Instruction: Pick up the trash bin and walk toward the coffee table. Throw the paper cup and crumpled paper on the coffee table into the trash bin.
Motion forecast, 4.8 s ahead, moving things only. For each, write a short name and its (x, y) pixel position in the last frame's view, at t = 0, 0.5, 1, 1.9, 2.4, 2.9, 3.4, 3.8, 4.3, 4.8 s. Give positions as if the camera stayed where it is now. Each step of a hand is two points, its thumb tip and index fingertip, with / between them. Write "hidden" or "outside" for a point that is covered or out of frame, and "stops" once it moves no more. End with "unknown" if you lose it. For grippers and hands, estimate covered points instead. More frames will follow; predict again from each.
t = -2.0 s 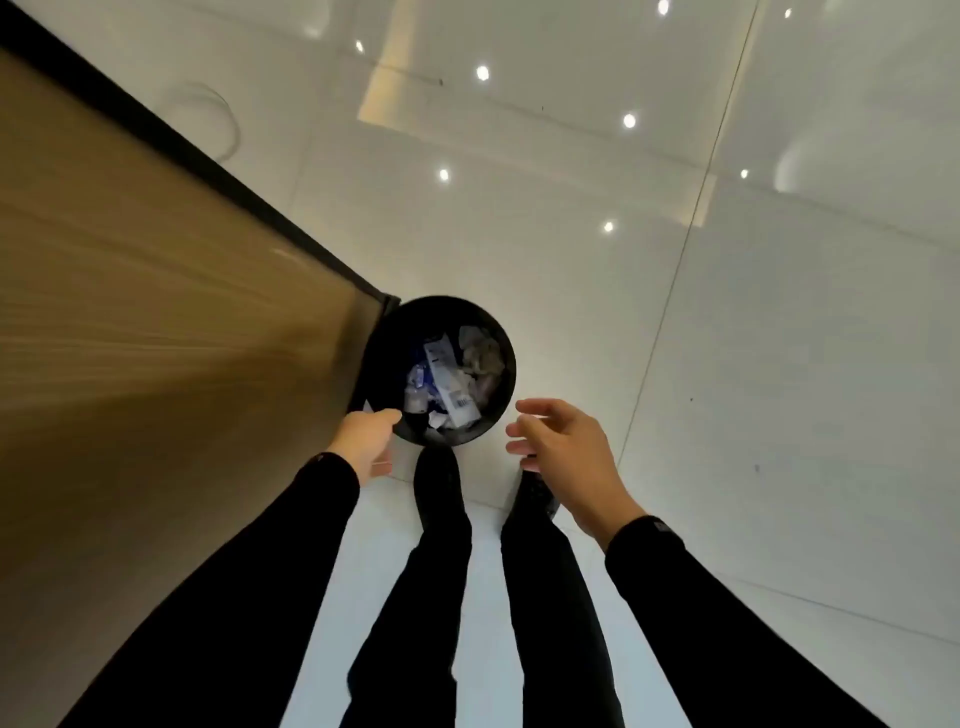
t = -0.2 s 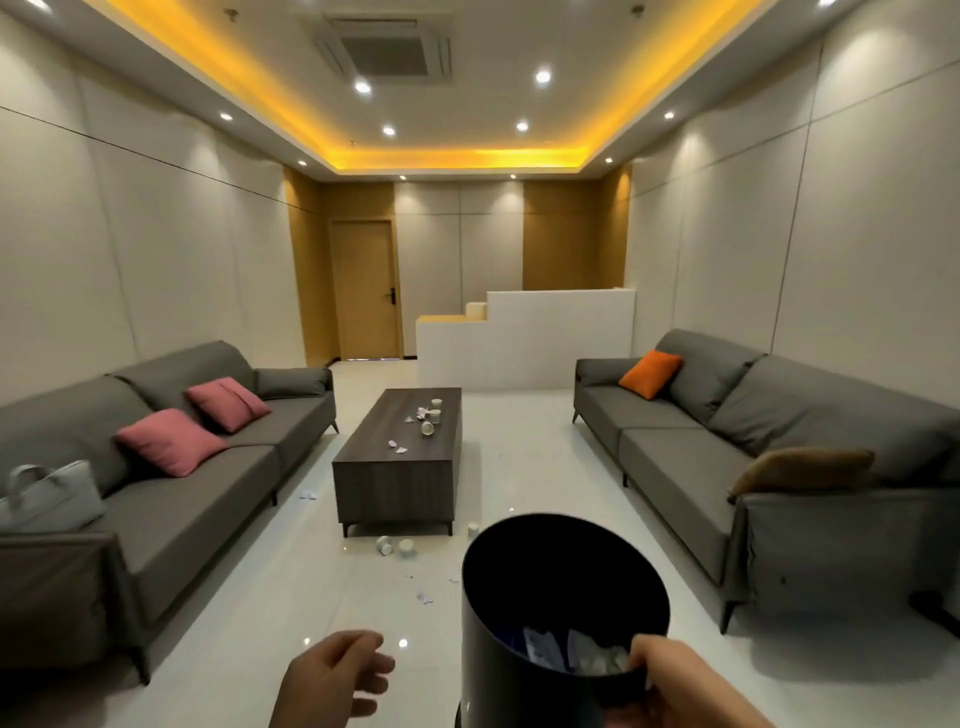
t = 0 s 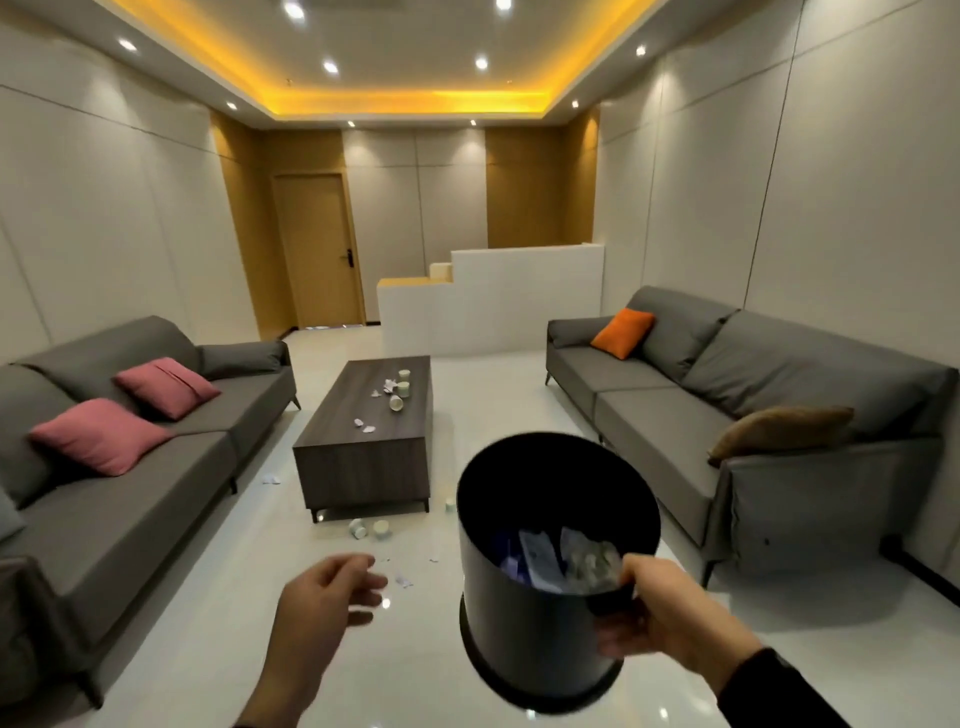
black trash bin: (555, 567) (551, 417) (530, 350) (487, 307) (453, 353) (453, 403) (453, 428) (450, 418) stops
blue and white paper cup: (396, 402) (396, 402) (396, 402) (396, 402) (396, 402) (396, 402) (396, 402) (396, 402) (395, 398) (391, 373)
left hand: (360, 561)/(377, 568) (455, 391)/(463, 393) (467, 336)/(472, 336) (449, 300)/(453, 300) (425, 338)/(428, 336) (438, 388)/(439, 386) (438, 411)/(438, 410) (420, 385)/(421, 382) (395, 395)/(392, 403) (396, 373)/(395, 375)
right hand: (615, 584)/(597, 602) (586, 421)/(578, 428) (552, 349)/(546, 356) (502, 311)/(500, 312) (472, 349)/(470, 352) (465, 391)/(461, 398) (459, 416)/(460, 421) (426, 381)/(425, 378) (405, 385)/(394, 379) (400, 389)/(389, 384)

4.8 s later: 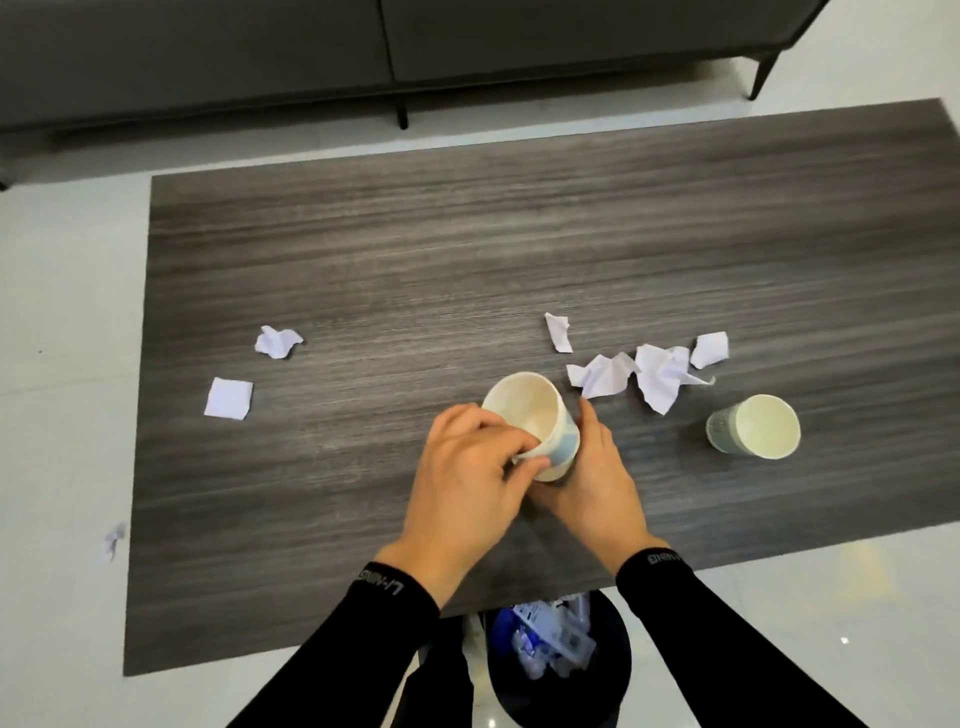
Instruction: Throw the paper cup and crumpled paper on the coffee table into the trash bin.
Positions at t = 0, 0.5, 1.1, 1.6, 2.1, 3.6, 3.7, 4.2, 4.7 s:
blue and white paper cup: (533, 423) (566, 461) (523, 473) (549, 466) (560, 491) (568, 655) stops
blue and white paper cup: (552, 467) (538, 470) (513, 475) (531, 476) hidden hidden hidden hidden hidden
blue and white paper cup: (756, 428) (755, 427) (559, 461) (576, 462) (569, 491) hidden hidden hidden hidden
flat square paper scrap: (228, 398) (228, 398) (228, 398) (228, 398) (228, 398) (271, 321) (299, 337) (461, 360) (390, 347)
small crumpled white paper: (278, 342) (278, 342) (278, 342) (278, 342) (278, 342) (283, 328) (288, 338) (319, 395) (319, 395)
crumpled white paper: (602, 374) (602, 374) (602, 374) (602, 374) (602, 374) (602, 374) (602, 374) (602, 374) (562, 403)
large crumpled white paper: (663, 375) (663, 375) (663, 375) (663, 375) (663, 375) (663, 375) (663, 375) (664, 376) (580, 369)
left hand: (541, 460)/(528, 457) (567, 501)/(550, 458) (461, 474)/(448, 442) (505, 480)/(490, 451) (539, 487)/(558, 492) (275, 322)/(267, 301) (301, 340)/(302, 321) (470, 358)/(470, 338) (400, 379)/(376, 358)
right hand: (516, 478)/(581, 392) (720, 434)/(856, 431) (539, 504)/(575, 413) (551, 502)/(592, 421) (554, 550)/(593, 464) (407, 382)/(397, 367) (438, 384)/(428, 366) (655, 350)/(724, 332) (556, 367)/(612, 326)

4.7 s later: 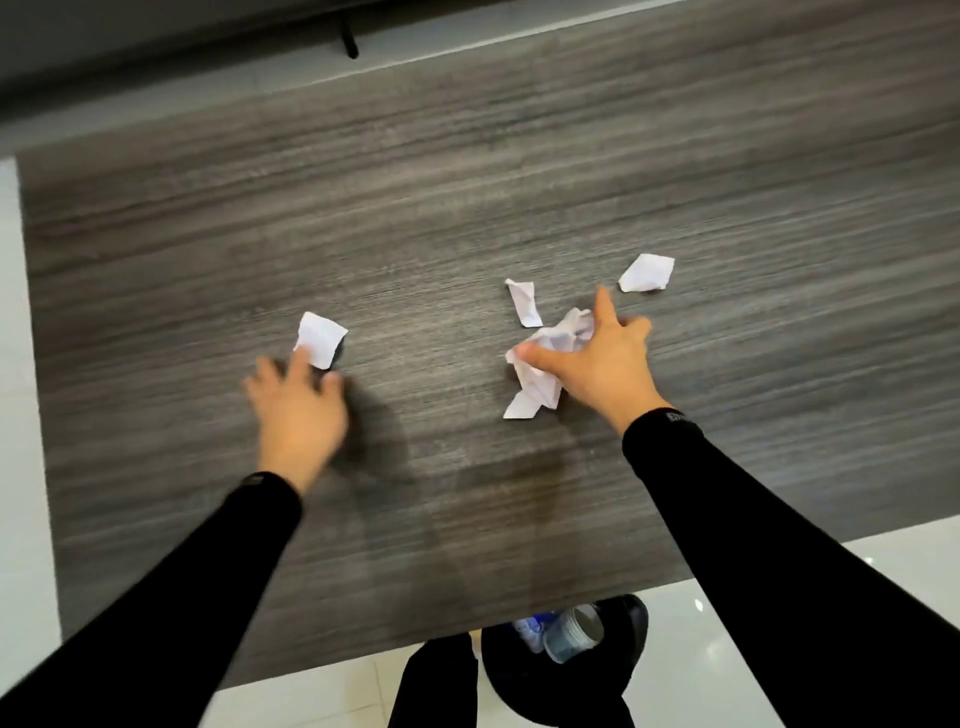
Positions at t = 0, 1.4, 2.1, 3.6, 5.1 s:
narrow white paper scrap: (523, 302) (523, 302) (507, 343) hidden hidden
crumpled white paper: (530, 393) (513, 538) (513, 538) (476, 479) hidden
large crumpled white paper: (555, 345) (514, 425) (531, 349) (484, 380) outside
left hand: (333, 379)/(307, 353) (496, 438)/(501, 356) (503, 375)/(526, 316) (469, 455)/(483, 459) (516, 670)/(523, 639)
right hand: (519, 349)/(591, 289) (503, 458)/(498, 372) (495, 386)/(505, 334) (464, 483)/(479, 436) (595, 687)/(607, 666)

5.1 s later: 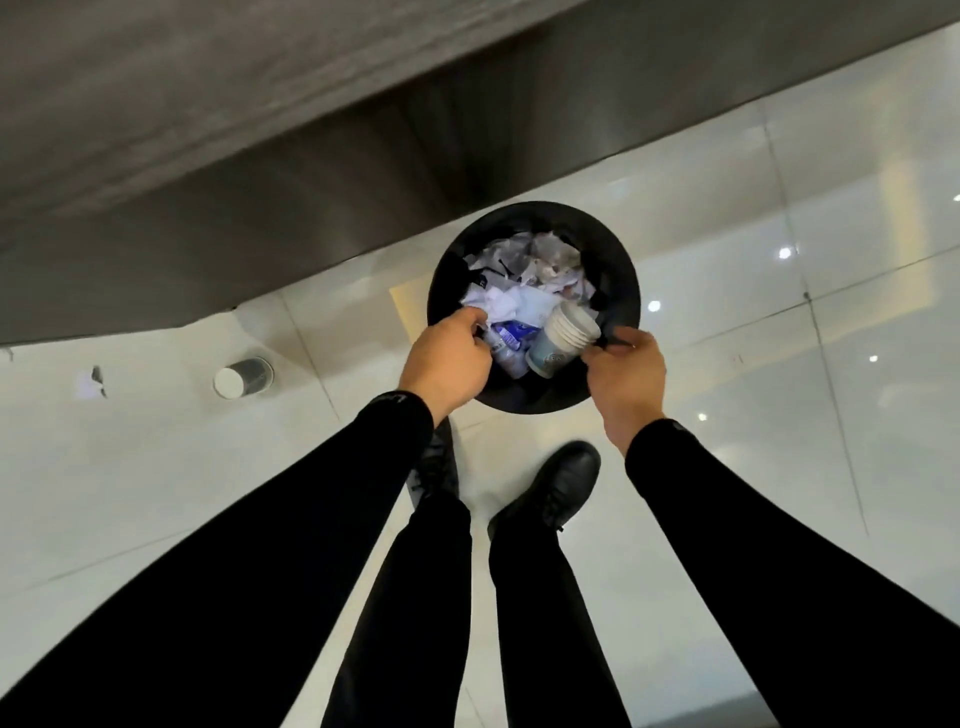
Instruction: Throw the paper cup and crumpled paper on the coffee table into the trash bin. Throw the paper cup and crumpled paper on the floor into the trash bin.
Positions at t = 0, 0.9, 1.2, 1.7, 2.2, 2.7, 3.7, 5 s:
black trash bin: (534, 308) (944, 296) hidden hidden outside outside (122, 528) (107, 541)
blue and white paper cup: (242, 378) hidden hidden hidden hidden hidden (267, 375) (102, 517)
right hand: (585, 356)/(602, 338) outside unknown

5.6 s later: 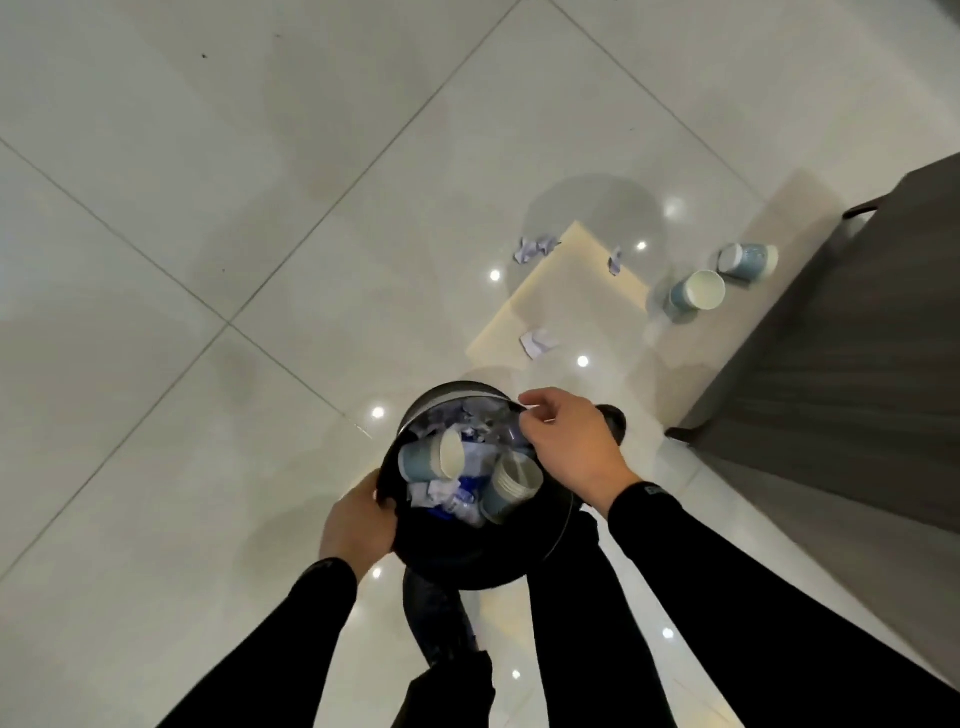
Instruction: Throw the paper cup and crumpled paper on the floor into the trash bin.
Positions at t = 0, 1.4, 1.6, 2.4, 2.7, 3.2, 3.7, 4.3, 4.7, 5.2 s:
black trash bin: (477, 485) (429, 139) (429, 139) (429, 139) (429, 139) (429, 139) (429, 139) (429, 139) (477, 180) (582, 77)
blue and white paper cup: (694, 294) (694, 294) (694, 294) (694, 294) (694, 294) (656, 213) (661, 137) (442, 54) (872, 66) (872, 66)
blue and white paper cup: (747, 261) (747, 261) (747, 261) (747, 261) (747, 261) (770, 251) (740, 161) (504, 24) (812, 161) (812, 161)
small crumpled white paper: (535, 344) (535, 344) (538, 336) (661, 255) (748, 309) (758, 236) (779, 166) (499, 44) hidden hidden
left hand: (392, 502)/(396, 475) (540, 248)/(550, 228) (531, 265)/(559, 238) (596, 217)/(601, 223) (656, 233)/(646, 247) (658, 189)/(654, 191) (659, 111)/(654, 119) (438, 33)/(413, 0) (398, 88)/(413, 95) outside
right hand: (527, 411)/(515, 398) (602, 270)/(609, 267) (535, 337)/(544, 308) (667, 252)/(664, 241) (732, 285)/(736, 309) (748, 204)/(732, 233) (755, 147)/(756, 168) (475, 39)/(483, 24) (487, 116)/(506, 147) outside

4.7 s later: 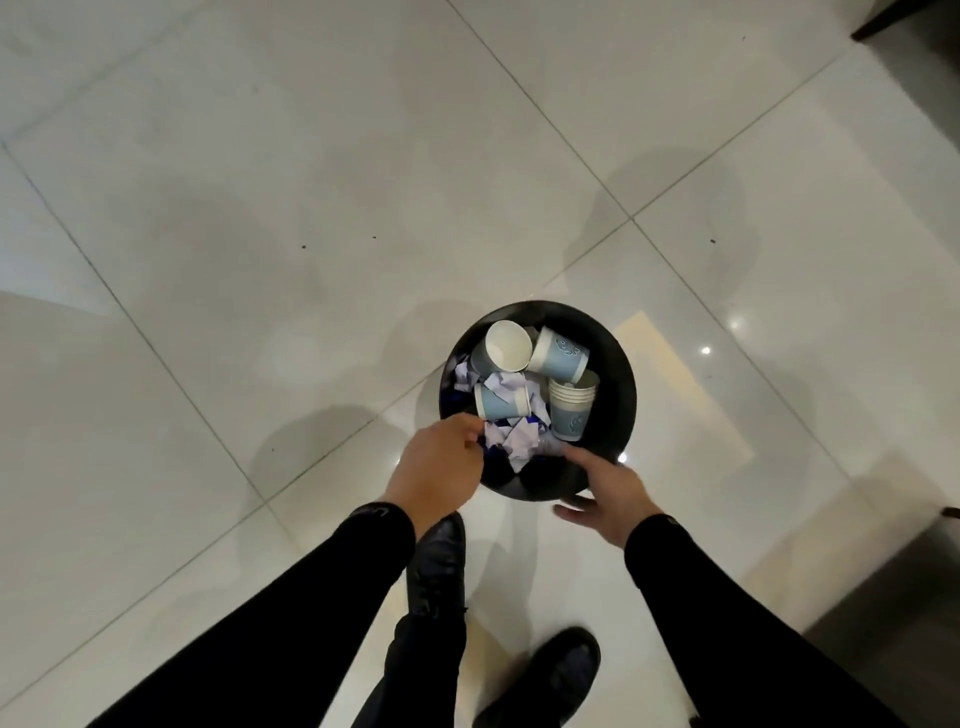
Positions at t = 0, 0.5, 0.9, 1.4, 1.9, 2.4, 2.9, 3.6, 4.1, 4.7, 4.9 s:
black trash bin: (537, 401) (664, 365) (931, 253) outside outside outside outside outside outside outside outside
left hand: (464, 443)/(480, 432) (674, 254)/(706, 252) outside outside outside outside outside outside outside outside outside
right hand: (552, 451)/(568, 457) (763, 448)/(756, 431) outside outside outside outside outside outside outside outside outside

